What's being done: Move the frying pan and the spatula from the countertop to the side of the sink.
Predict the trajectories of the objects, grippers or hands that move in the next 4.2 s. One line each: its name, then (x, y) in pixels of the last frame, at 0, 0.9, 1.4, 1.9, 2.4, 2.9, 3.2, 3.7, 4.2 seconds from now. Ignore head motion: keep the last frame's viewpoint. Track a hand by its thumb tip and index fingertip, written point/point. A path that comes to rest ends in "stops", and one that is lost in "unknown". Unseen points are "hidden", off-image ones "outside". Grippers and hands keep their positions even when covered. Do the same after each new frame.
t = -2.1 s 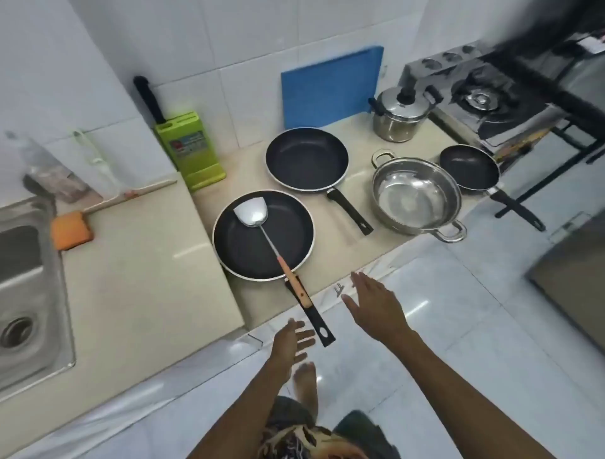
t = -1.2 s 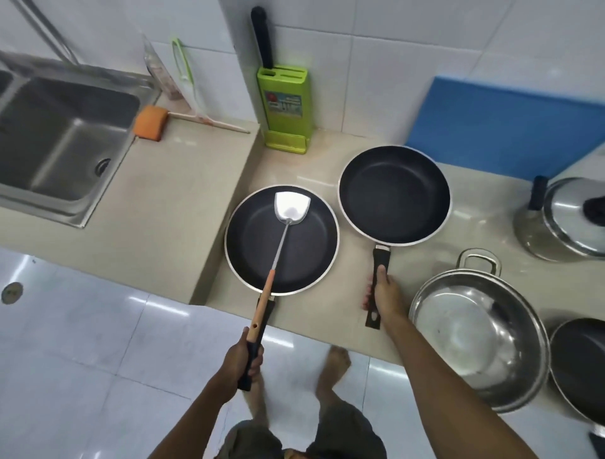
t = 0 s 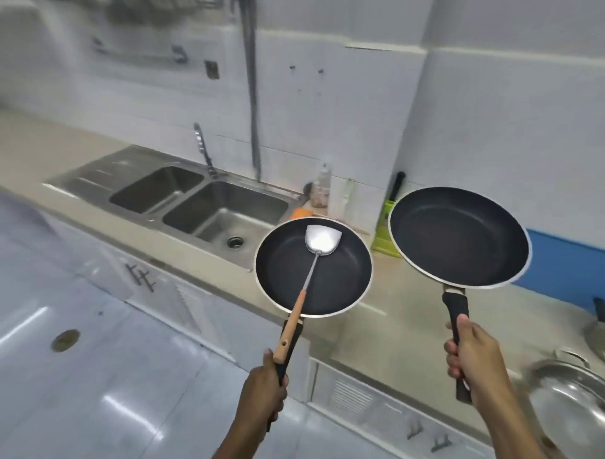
large black frying pan: (313, 267) outside outside outside outside outside (1, 100) (14, 100) (1, 91)
large black frying pan: (459, 238) (76, 174) (20, 142) (33, 125) (42, 119) (41, 120) (43, 119) (48, 114) (41, 111)
metal spatula with wooden handle: (307, 282) outside outside outside outside outside outside (11, 104) outside
left hand: (264, 348)/(282, 385) outside outside outside outside outside outside/(5, 150) (12, 149)/(14, 155) (12, 141)/(6, 149)
right hand: (460, 316)/(444, 329) (93, 217)/(88, 217) (26, 179)/(25, 180) (32, 159)/(33, 158) (37, 153)/(43, 150) (31, 154)/(41, 153) (36, 154)/(44, 152) (43, 148)/(52, 150) (41, 145)/(50, 148)

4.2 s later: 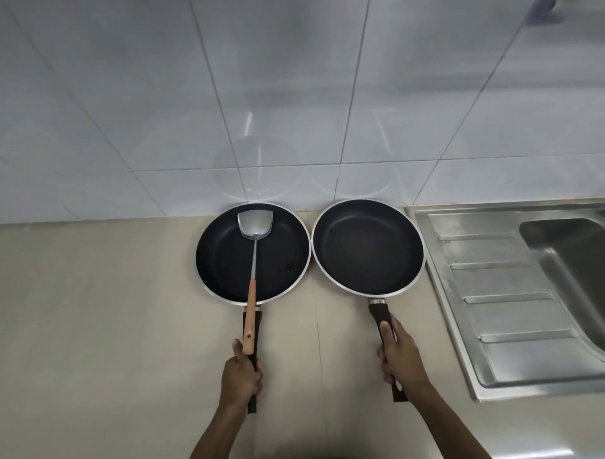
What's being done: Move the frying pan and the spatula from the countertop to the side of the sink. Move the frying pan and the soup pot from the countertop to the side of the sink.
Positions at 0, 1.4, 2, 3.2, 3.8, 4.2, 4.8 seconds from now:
left hand: (234, 339)/(259, 370) outside outside outside outside outside outside
right hand: (384, 322)/(379, 313) outside outside outside outside outside outside

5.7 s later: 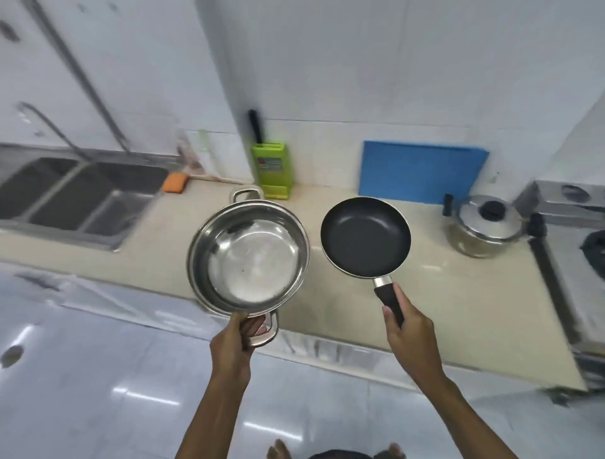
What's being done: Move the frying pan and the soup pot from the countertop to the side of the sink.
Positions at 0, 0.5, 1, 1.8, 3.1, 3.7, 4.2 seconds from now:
open two-handled steel pot: (248, 258) (7, 305) outside outside outside outside outside
small black frying pan: (365, 238) (146, 221) (23, 209) outside (5, 152) (13, 150) (5, 150)
left hand: (252, 314)/(258, 314) (4, 366)/(20, 364) outside outside outside outside outside
right hand: (387, 311)/(396, 284) (162, 278)/(163, 253) (38, 237)/(40, 220) outside outside outside outside

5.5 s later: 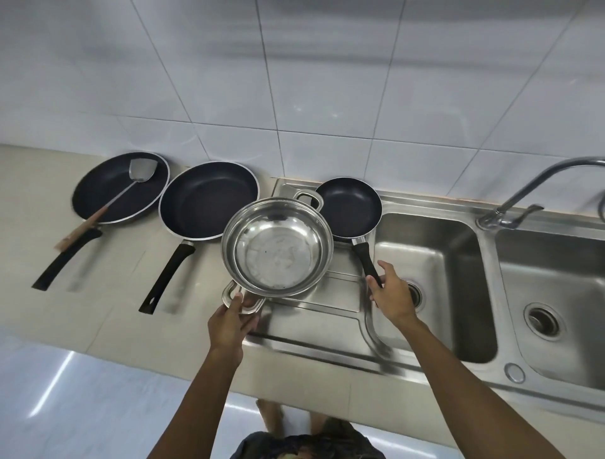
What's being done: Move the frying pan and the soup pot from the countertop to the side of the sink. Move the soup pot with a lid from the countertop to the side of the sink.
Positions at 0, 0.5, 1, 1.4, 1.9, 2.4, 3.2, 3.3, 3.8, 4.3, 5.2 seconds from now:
left hand: (243, 296)/(247, 298) (289, 361)/(291, 361) outside outside unknown
right hand: (369, 278)/(377, 265) (397, 347)/(397, 337) outside outside unknown

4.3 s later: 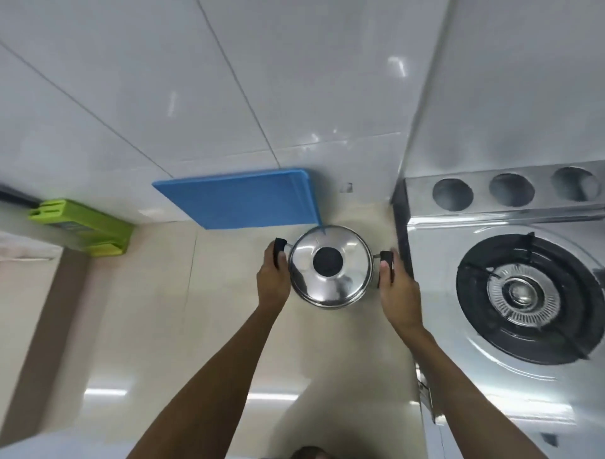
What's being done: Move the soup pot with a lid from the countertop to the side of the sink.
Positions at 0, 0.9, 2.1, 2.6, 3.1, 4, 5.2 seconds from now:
lidded steel pot with black handles: (329, 266) (152, 370) outside outside outside outside outside
left hand: (280, 253)/(278, 244) (41, 442)/(52, 435) outside outside outside outside outside
right hand: (383, 263)/(394, 248) (161, 356)/(176, 329) outside outside outside outside outside

